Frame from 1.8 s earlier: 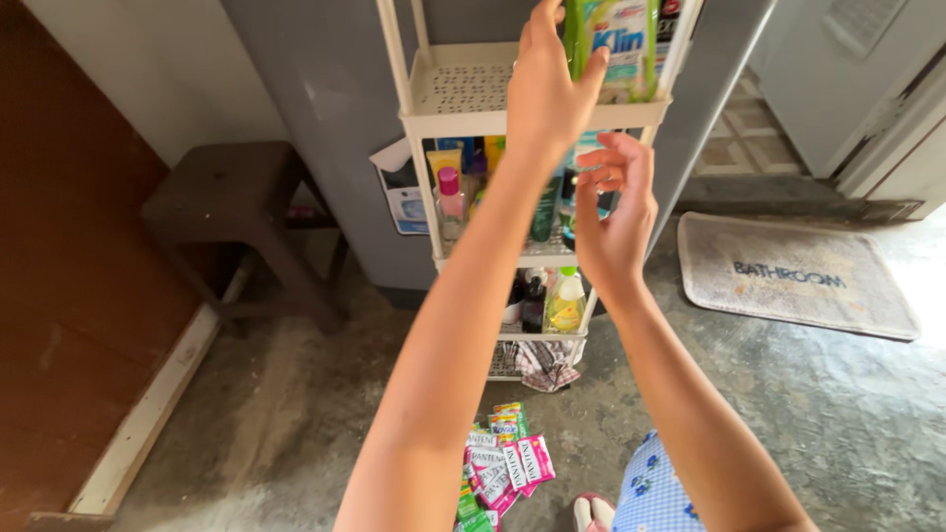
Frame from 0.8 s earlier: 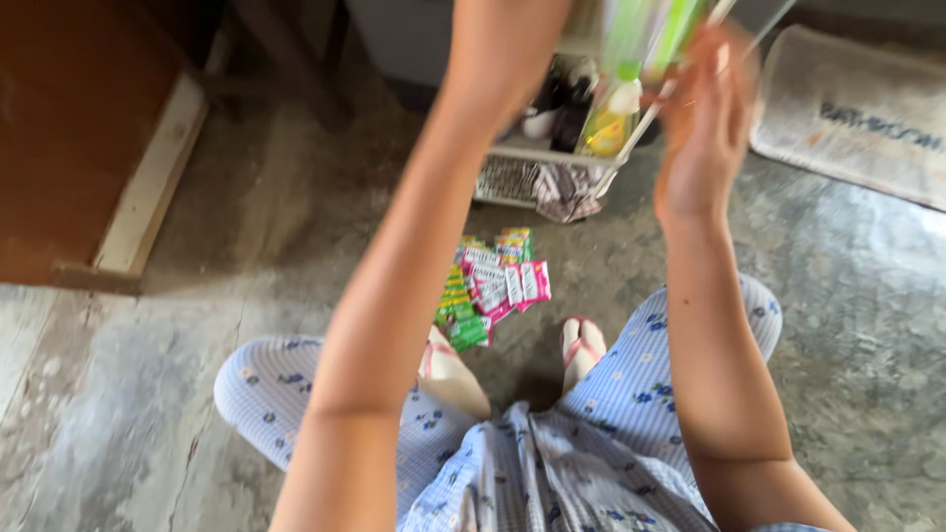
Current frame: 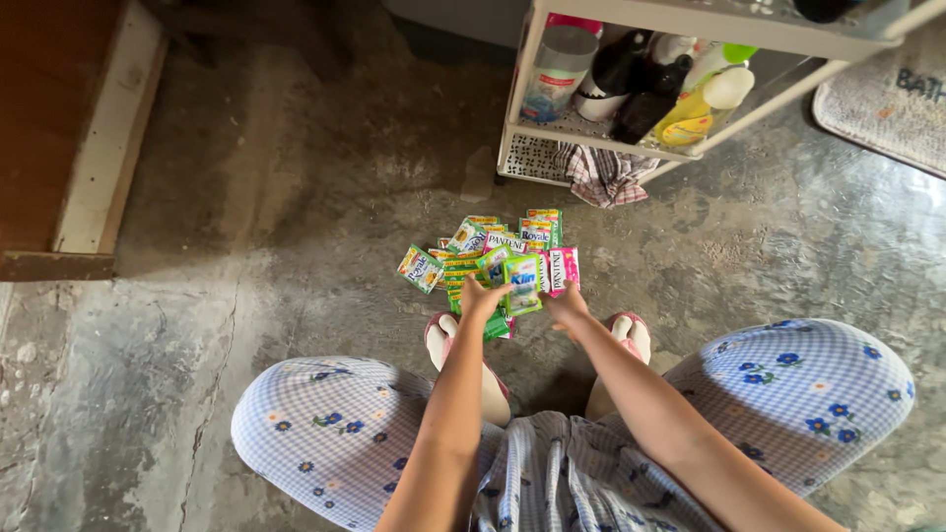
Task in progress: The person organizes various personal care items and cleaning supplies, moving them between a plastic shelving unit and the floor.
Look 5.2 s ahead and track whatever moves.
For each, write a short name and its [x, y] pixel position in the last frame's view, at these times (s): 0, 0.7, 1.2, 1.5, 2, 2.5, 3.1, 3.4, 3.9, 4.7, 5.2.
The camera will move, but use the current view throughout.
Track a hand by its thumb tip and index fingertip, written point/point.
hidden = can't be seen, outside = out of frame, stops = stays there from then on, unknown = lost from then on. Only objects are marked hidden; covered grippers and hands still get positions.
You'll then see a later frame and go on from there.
green Klin detergent sachets: hidden hidden hidden outside outside outside [574, 260] [567, 266] [562, 273] [582, 285] [582, 285]
left hand: [515, 284]/[479, 268] [656, 147]/[639, 156] unknown
right hand: [536, 294]/[563, 280] [693, 125]/[710, 90] outside outside outside outside [579, 265]/[588, 248] [570, 270]/[580, 257] [565, 272]/[587, 238] [860, 44]/[890, 6] outside

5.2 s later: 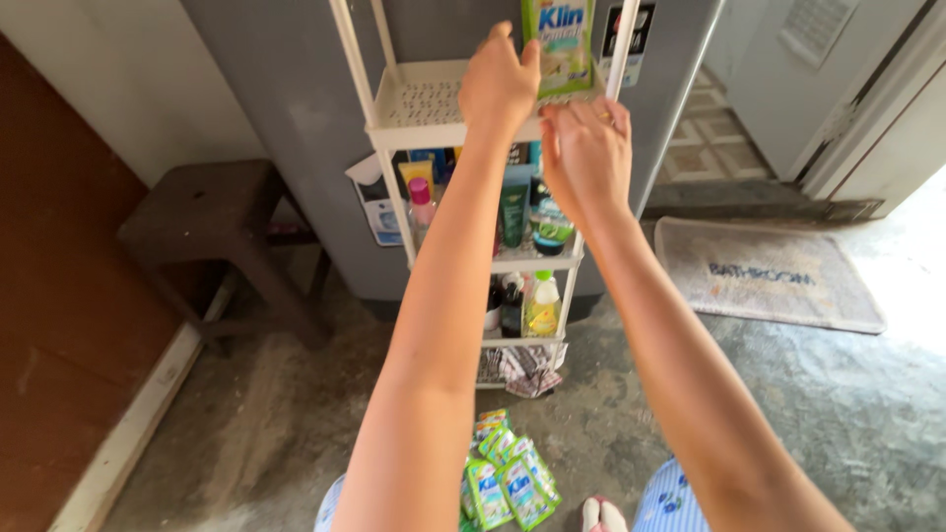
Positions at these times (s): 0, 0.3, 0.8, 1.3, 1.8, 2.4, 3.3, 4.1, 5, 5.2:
green and blue detergent sachets: [559, 40] [563, 37] [572, 39] [463, 237] [480, 460] [486, 471] [515, 501] stops
left hand: [534, 44]/[506, 27] [555, 46]/[521, 48] [554, 34]/[532, 19] [458, 255]/[444, 228] [497, 469]/[476, 467] [488, 479]/[471, 475] [503, 396]/[489, 378] [471, 269]/[467, 253] [464, 309]/[466, 283] [452, 318]/[452, 283]

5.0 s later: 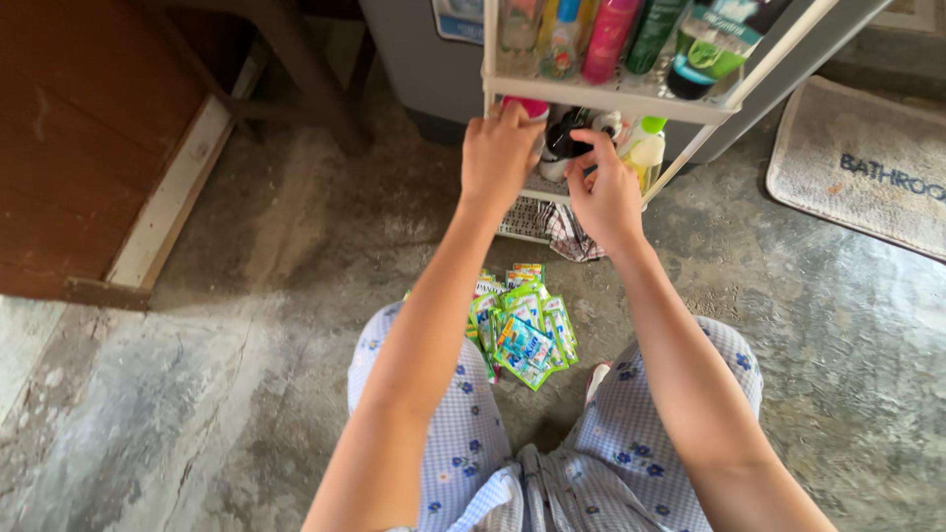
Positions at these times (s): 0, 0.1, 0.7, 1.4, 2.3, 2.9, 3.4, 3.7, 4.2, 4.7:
clear plastic container: [529, 145] [518, 153] [457, 228] [450, 234] [431, 245] [428, 240] [436, 241] [432, 244] [425, 245] [420, 245]
yellow bottle with white cap: [641, 160] [641, 160] [641, 160] [641, 160] [641, 160] [641, 160] [618, 176] [615, 175] [416, 195] [425, 226]
left hand: [531, 157]/[542, 124] [516, 166]/[528, 120] [433, 230]/[438, 208] [435, 233]/[427, 214] [423, 256]/[409, 223] [429, 245]/[419, 212] [428, 247]/[428, 224] [425, 250]/[425, 227] [421, 247]/[405, 226] [420, 247]/[403, 228]
right hand: [570, 169]/[575, 137] [545, 176]/[550, 146] [446, 239]/[457, 227] [449, 250]/[457, 240] [449, 256]/[453, 233] [527, 198]/[541, 177] [613, 177]/[635, 147] [594, 177]/[628, 166] [416, 196]/[420, 173] [422, 225]/[421, 215]

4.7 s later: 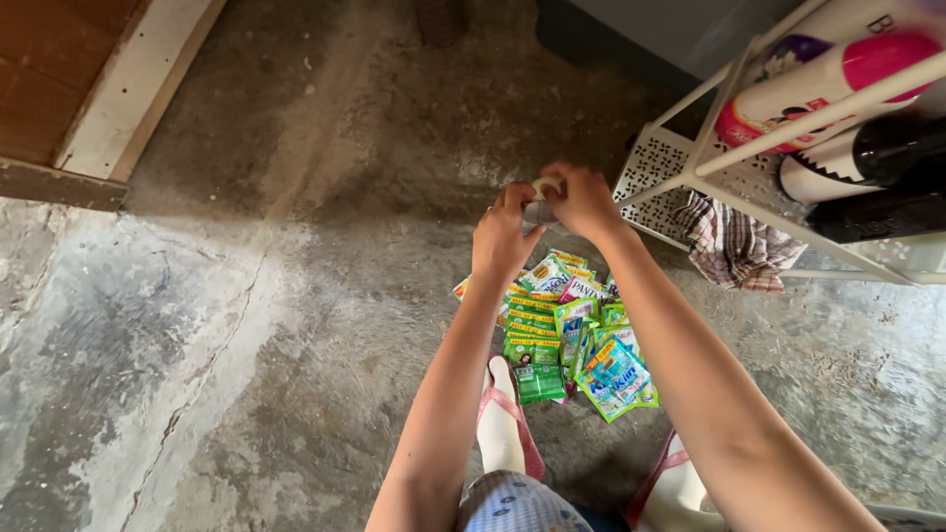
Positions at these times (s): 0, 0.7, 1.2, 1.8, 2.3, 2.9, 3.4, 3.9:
clear bottle with green cap: hidden hidden outside outside [537, 239] [500, 182] [535, 161] [546, 167]
left hand: [543, 226]/[529, 195] [567, 236]/[543, 177] [815, 308]/[839, 280] [888, 370]/[930, 302] [566, 249]/[548, 212] [511, 190]/[505, 158] [544, 167]/[543, 146] [560, 157]/[553, 143]
right hand: [547, 189]/[547, 172] [619, 204]/[623, 180] outside outside [682, 298]/[738, 246] [666, 291]/[702, 253] [663, 290]/[695, 253] [764, 276]/[795, 249]

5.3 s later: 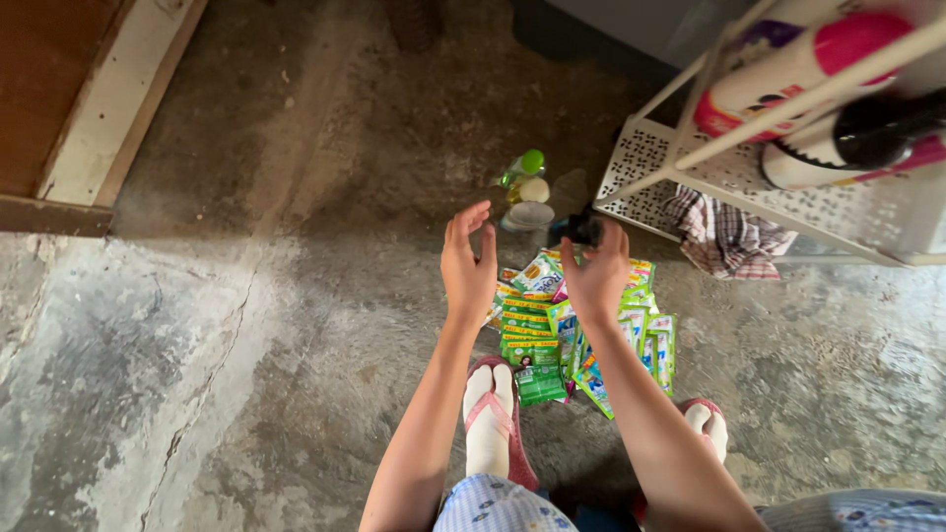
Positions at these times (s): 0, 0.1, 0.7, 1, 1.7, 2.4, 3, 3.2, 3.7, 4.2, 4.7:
black square pump bottle: [578, 229] [569, 248] [481, 177] [491, 165] [484, 171] stops
black and white pump bottle: [843, 145] [843, 145] [843, 145] [843, 145] [845, 151] [465, 239] [474, 207] [475, 209] [483, 212] stops
pink bottle with white pump: [905, 160] [905, 160] [905, 160] [905, 160] [905, 160] [905, 160] [905, 160] [905, 160] [922, 146] [794, 247] [439, 207]
left hand: [491, 231]/[488, 208] [493, 251]/[497, 218] [487, 193]/[469, 157] [497, 186]/[479, 142] [462, 207]/[444, 167] [481, 253]/[451, 211] [489, 223]/[461, 190] [490, 226]/[462, 188] [509, 261]/[522, 232] [698, 287]/[702, 202] [455, 214]/[426, 188]
right hand: [564, 243]/[593, 223] [558, 257]/[584, 236] [573, 282]/[603, 250] [655, 260]/[693, 235] [790, 178]/[921, 165] [505, 313]/[546, 249] [615, 278]/[669, 236] [687, 254]/[757, 225] [868, 158]/[945, 144] [723, 252]/[796, 232] [499, 284]/[525, 221]

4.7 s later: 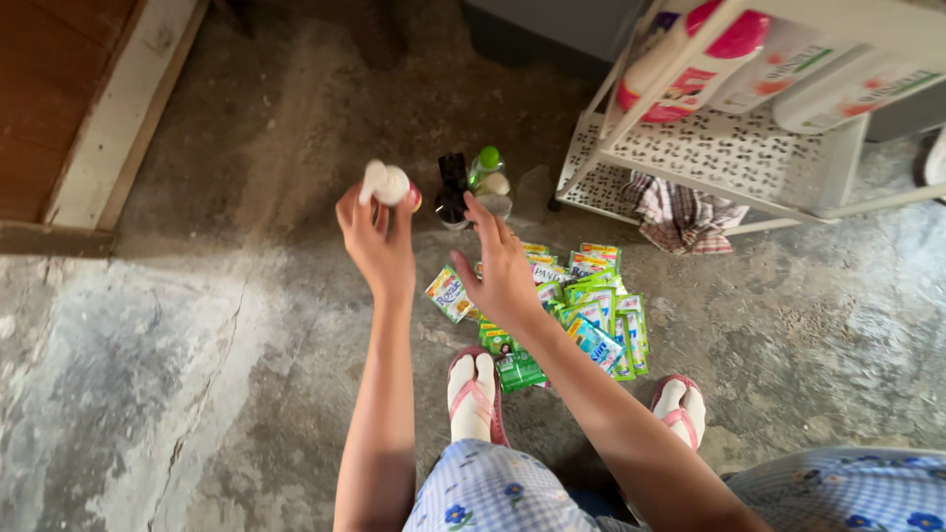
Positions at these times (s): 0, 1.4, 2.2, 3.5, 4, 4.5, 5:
pink bottle with white pump: [392, 186] [418, 164] stops
white bottle with pink cap: [689, 65] [689, 65] [716, 120] [392, 170] [394, 185] stops
white Shinzui pump bottle: [854, 93] [854, 93] [854, 93] [854, 93] [854, 93] [858, 85] [668, 279]
left hand: [414, 197]/[386, 175] [431, 164]/[412, 148] [480, 195]/[454, 156] [406, 178]/[376, 157] [400, 223]/[355, 184] [471, 268]/[463, 214] [562, 315]/[539, 240]
right hand: [457, 256]/[472, 196] [548, 213]/[567, 168] [683, 136]/[770, 116] [523, 245]/[553, 193] [796, 109]/[874, 67] [879, 65]/outside [613, 289]/[740, 282]

